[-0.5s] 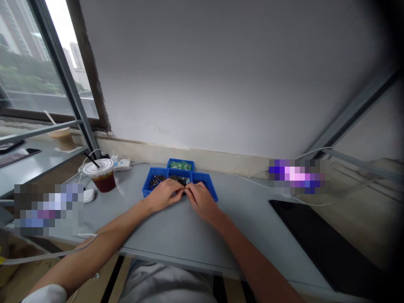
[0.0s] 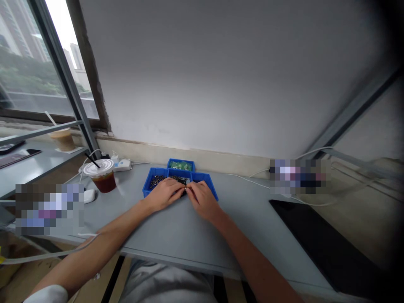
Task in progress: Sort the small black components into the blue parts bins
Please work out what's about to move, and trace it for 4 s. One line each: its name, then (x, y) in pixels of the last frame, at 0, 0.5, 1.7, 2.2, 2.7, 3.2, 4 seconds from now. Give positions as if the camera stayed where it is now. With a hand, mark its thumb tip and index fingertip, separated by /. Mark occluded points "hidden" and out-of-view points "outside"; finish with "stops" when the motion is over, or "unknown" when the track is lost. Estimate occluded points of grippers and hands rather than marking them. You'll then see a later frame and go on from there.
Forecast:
left hand: (184, 191)/(186, 191) (183, 191)/(185, 193) (184, 192)/(183, 197) (183, 194)/(182, 198) (184, 193)/(184, 195) (179, 183)/(180, 183) (173, 180)/(173, 179)
right hand: (187, 189)/(185, 193) (188, 188)/(185, 192) (186, 189)/(185, 194) (186, 190)/(188, 199) stops

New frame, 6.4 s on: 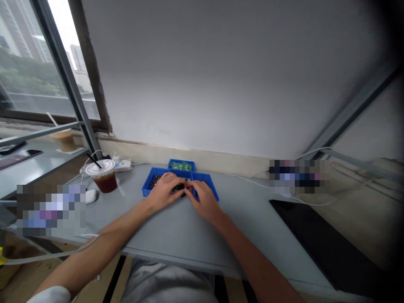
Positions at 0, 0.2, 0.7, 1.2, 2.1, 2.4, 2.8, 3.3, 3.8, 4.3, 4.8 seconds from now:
left hand: (185, 189)/(187, 185) (186, 192)/(190, 187) (187, 191)/(187, 187) (185, 190)/(189, 189) (183, 188)/(186, 190) (183, 189)/(186, 190) (184, 191)/(187, 192) (183, 191)/(186, 192) (183, 192)/(186, 193) (184, 193)/(186, 195) (183, 190)/(185, 192)

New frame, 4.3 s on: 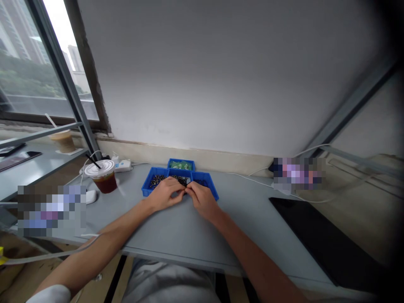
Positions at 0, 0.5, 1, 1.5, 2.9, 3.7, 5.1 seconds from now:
left hand: (184, 192)/(186, 194) (183, 189)/(184, 191) (183, 190)/(185, 192) (183, 190)/(185, 192) (183, 190)/(186, 191) (184, 193)/(185, 195) (169, 171)/(170, 170)
right hand: (187, 188)/(187, 194) (187, 188)/(185, 188) (187, 188)/(184, 189) (186, 189)/(186, 194) (187, 188)/(186, 191) (186, 188)/(188, 196) (194, 181)/(195, 191)

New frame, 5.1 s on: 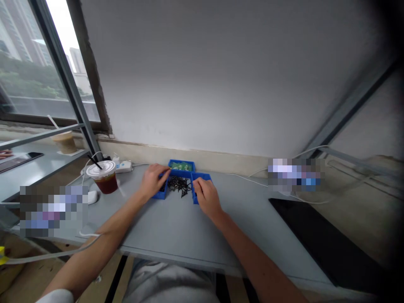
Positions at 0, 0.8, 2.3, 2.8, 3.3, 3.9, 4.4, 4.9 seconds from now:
left hand: (170, 171)/(171, 171) (174, 190)/(175, 190) (185, 189)/(186, 189) (185, 190)/(184, 190) (186, 193)/(183, 191) (184, 189)/(185, 190) (184, 190)/(185, 188) (183, 192)/(184, 194)
right hand: (194, 182)/(195, 191) (192, 182)/(193, 191) (184, 189)/(186, 191) (185, 190)/(184, 193) (187, 191)/(183, 193) (185, 190)/(184, 190) stops

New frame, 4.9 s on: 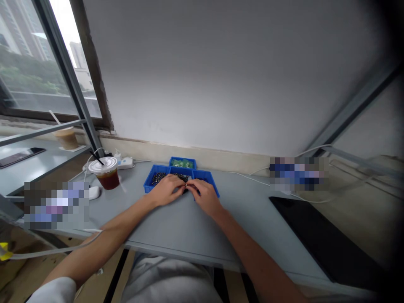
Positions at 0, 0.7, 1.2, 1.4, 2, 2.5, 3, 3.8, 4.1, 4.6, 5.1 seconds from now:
left hand: (185, 189)/(185, 191) (184, 190)/(184, 193) (185, 189)/(184, 192) (184, 186)/(183, 190) (184, 190)/(183, 194) (184, 186)/(182, 191) (184, 189)/(182, 193) (185, 190)/(183, 194) (174, 173)/(174, 176) (172, 173)/(177, 171) (179, 185)/(187, 184)
right hand: (188, 186)/(184, 186) (188, 187)/(186, 189) (187, 185)/(187, 191) (187, 187)/(185, 186) (186, 188)/(186, 194) (187, 186)/(185, 186) (187, 187)/(184, 189) (187, 186)/(186, 193) (189, 184)/(186, 188) (188, 188)/(184, 188) (190, 193)/(184, 193)

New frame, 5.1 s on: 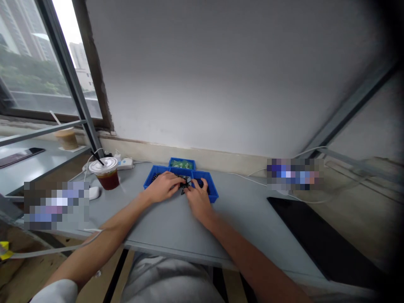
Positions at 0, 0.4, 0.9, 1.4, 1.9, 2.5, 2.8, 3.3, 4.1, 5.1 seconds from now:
left hand: (179, 185)/(186, 184) (180, 186)/(187, 185) (180, 187)/(186, 185) (180, 187)/(186, 186) (180, 187)/(186, 185) (182, 187)/(184, 188) (181, 187)/(182, 190) stops
right hand: (189, 193)/(183, 194) (187, 193)/(182, 192) (185, 193)/(182, 193) (184, 193)/(183, 193) (183, 193)/(180, 193) (186, 187)/(182, 187) (186, 187)/(182, 185) (188, 185)/(185, 185) (186, 186)/(185, 181) (186, 187)/(186, 188)

